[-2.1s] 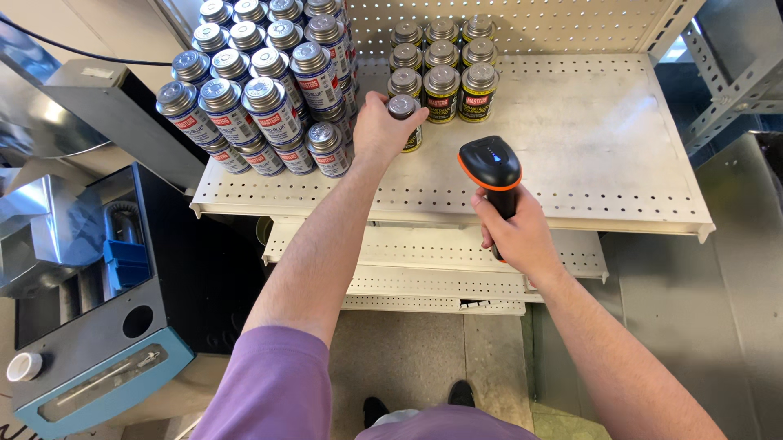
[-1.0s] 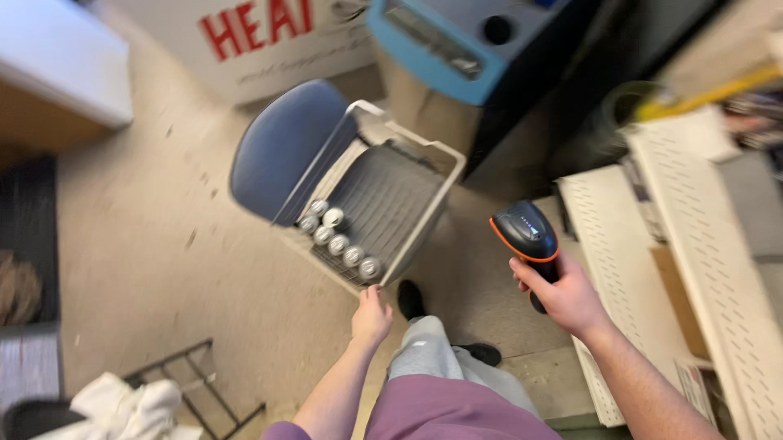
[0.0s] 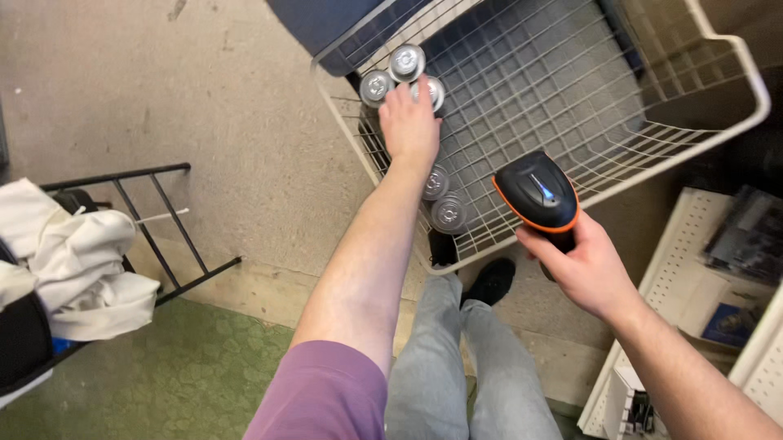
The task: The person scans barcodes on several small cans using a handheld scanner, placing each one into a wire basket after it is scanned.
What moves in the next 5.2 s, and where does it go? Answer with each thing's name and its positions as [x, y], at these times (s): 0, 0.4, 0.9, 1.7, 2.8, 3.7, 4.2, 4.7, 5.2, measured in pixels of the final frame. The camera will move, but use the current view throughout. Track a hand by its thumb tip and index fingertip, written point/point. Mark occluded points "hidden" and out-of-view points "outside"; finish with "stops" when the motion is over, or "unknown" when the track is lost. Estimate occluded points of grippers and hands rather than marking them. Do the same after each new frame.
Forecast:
black and orange barcode scanner: [540, 200] [542, 191] [644, 208] outside hidden hidden hidden hidden hidden
small black and yellow can: [428, 94] [431, 106] [521, 157] outside hidden hidden hidden hidden hidden
left hand: [441, 120]/[420, 74] [438, 135]/[431, 92] [531, 158]/[484, 131] outside unknown
right hand: [521, 235]/[529, 231] [523, 229]/[530, 223] [602, 256]/[608, 242] outside unknown

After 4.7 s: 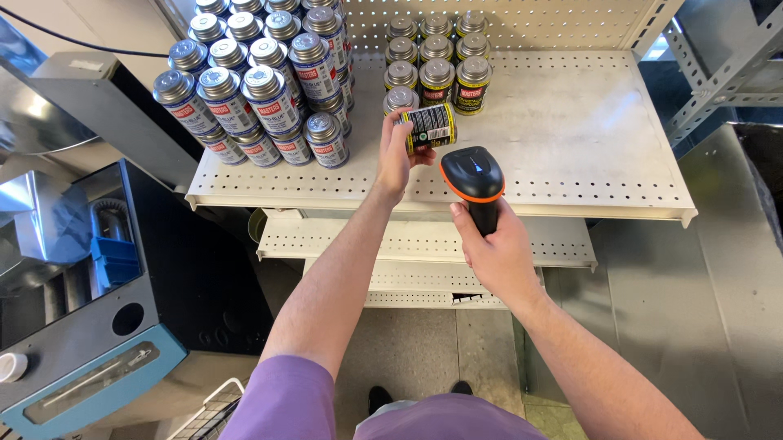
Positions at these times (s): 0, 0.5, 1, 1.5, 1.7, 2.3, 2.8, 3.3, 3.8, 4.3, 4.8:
black and orange barcode scanner: [475, 183] [492, 183] [518, 179] [541, 173] [542, 171] [534, 175] [418, 240] [289, 425] outside outside outside
small black and yellow can: [427, 127] [424, 131] [450, 107] [447, 116] [444, 117] [442, 102] stops
left hand: [408, 123]/[410, 109] [419, 122]/[400, 104] [473, 97]/[437, 92] [470, 104]/[438, 93] [466, 106]/[436, 97] [458, 95]/[429, 90] [373, 432]/[355, 434] outside outside outside outside
right hand: [456, 207]/[462, 220] [474, 207]/[479, 213] [499, 202]/[504, 212] [523, 197]/[528, 206] [526, 194]/[532, 204] [521, 197]/[525, 207] [418, 266]/[427, 277] outside outside outside outside

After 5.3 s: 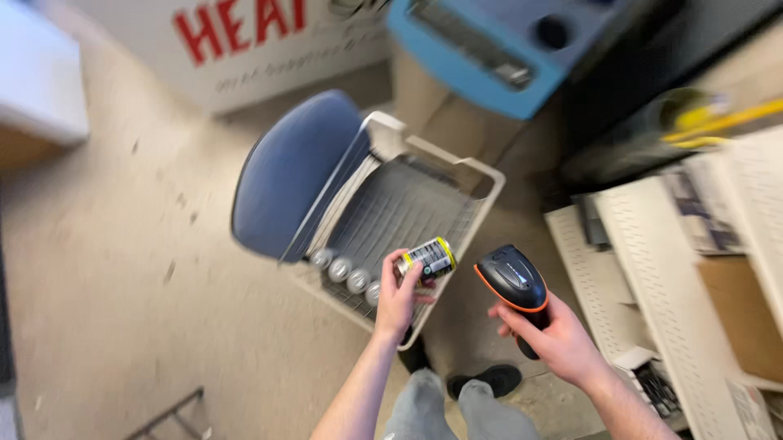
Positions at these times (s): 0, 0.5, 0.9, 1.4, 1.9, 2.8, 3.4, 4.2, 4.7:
black and orange barcode scanner: [515, 286] outside outside outside outside outside outside outside outside
small black and yellow can: [427, 260] [762, 355] outside outside outside outside outside outside outside
left hand: [418, 266]/[409, 254] [731, 343]/[725, 319] outside outside outside outside outside outside outside
right hand: [502, 312]/[501, 308] outside outside outside outside outside outside outside outside

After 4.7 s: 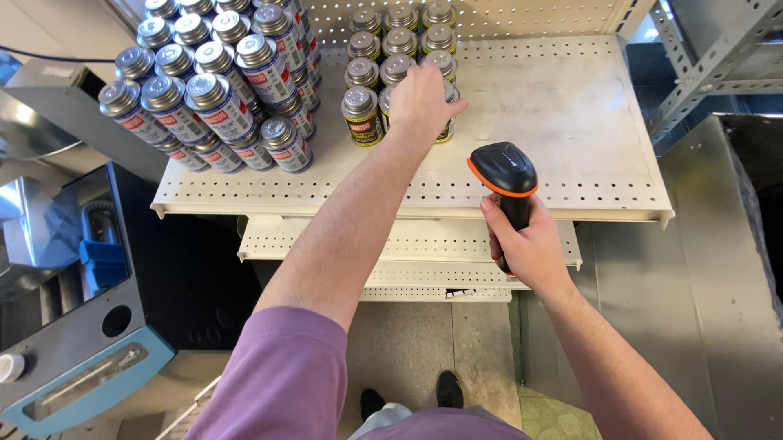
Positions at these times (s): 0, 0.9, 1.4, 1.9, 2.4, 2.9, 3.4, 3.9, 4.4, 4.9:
black and orange barcode scanner: [505, 178] [374, 232] [277, 414] outside outside outside outside [294, 350] [360, 238] [373, 213]
small black and yellow can: [443, 114] [432, 97] stops
small black and yellow can: hidden outside outside outside outside outside outside [228, 403] [308, 242] [340, 156]
left hand: [469, 105]/[430, 81] [368, 393]/[349, 374] outside outside outside outside outside [227, 420]/[215, 405] [288, 253]/[289, 238] [318, 158]/[316, 139]
right hand: [486, 203]/[492, 210] [370, 258]/[372, 258] [293, 434]/[299, 429] outside outside outside outside [299, 380]/[300, 367] [348, 262]/[355, 281] [355, 241]/[362, 239]

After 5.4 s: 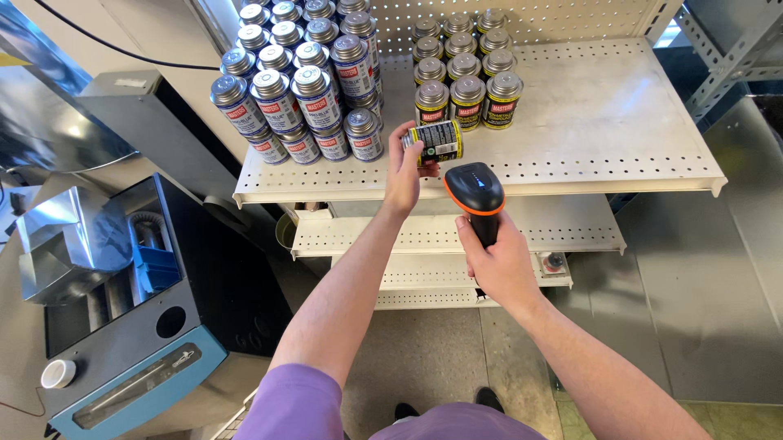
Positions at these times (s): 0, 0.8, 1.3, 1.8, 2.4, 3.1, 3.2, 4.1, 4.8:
black and orange barcode scanner: [476, 197] [501, 194] [519, 182] [546, 173] [513, 187] [350, 391] [341, 439] outside outside
small black and yellow can: [434, 142] [445, 140] [437, 148] [441, 130] [438, 120] stops
left hand: [418, 141]/[415, 123] [425, 142]/[418, 124] [446, 138]/[405, 127] [454, 124]/[408, 100] [446, 149]/[406, 132] outside outside outside outside
right hand: [460, 222]/[463, 227] [488, 220]/[490, 226] [512, 212]/[512, 211] [533, 199]/[533, 194] [506, 217]/[505, 214] [367, 413]/[365, 406] outside outside outside

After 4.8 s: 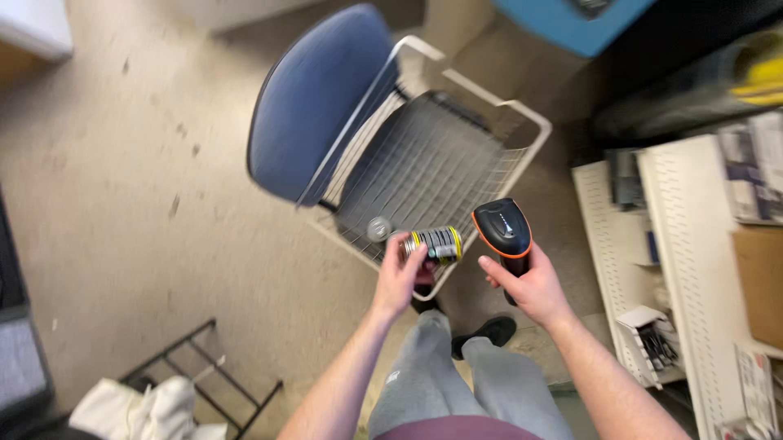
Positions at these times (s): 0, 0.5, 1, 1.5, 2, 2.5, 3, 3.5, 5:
black and orange barcode scanner: [504, 236] [748, 336] outside outside outside outside outside outside outside
small black and yellow can: [433, 246] [670, 335] outside outside outside outside outside outside outside
left hand: [423, 247]/[414, 235] [638, 324]/[623, 289] outside outside outside outside outside outside outside
right hand: [481, 262]/[494, 254] [692, 351]/[707, 334] outside outside outside outside outside outside outside

